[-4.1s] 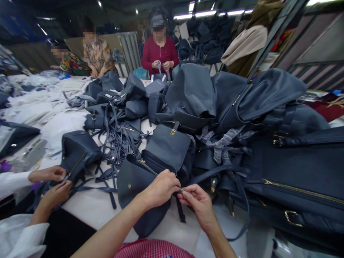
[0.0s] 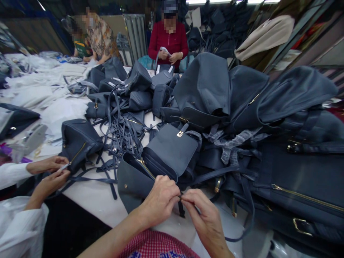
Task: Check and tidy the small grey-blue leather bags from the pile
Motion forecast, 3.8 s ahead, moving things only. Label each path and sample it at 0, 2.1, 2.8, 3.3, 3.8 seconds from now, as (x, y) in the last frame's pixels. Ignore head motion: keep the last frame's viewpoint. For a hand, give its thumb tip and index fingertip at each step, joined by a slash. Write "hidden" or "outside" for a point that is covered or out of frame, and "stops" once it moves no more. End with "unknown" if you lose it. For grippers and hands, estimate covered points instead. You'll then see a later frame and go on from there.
small grey-blue leather bag with open flap and gold zipper: (148, 176) (109, 165) stops
small grey-blue leather bag with gold clasp: (190, 163) (169, 159) (183, 194) (172, 204) (171, 203)
left hand: (177, 196)/(177, 203) (164, 146)/(163, 147) (209, 253)/(203, 250) (169, 218)/(171, 223) (175, 204)/(175, 206)

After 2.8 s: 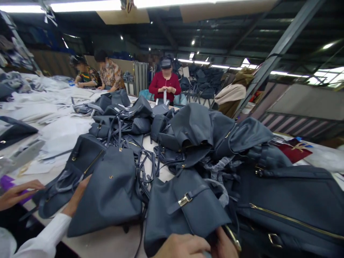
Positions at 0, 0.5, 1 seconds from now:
small grey-blue leather bag with gold clasp: (183, 211) (171, 225) (170, 225)
left hand: outside (171, 234)/(172, 241) (176, 222)/(175, 226)

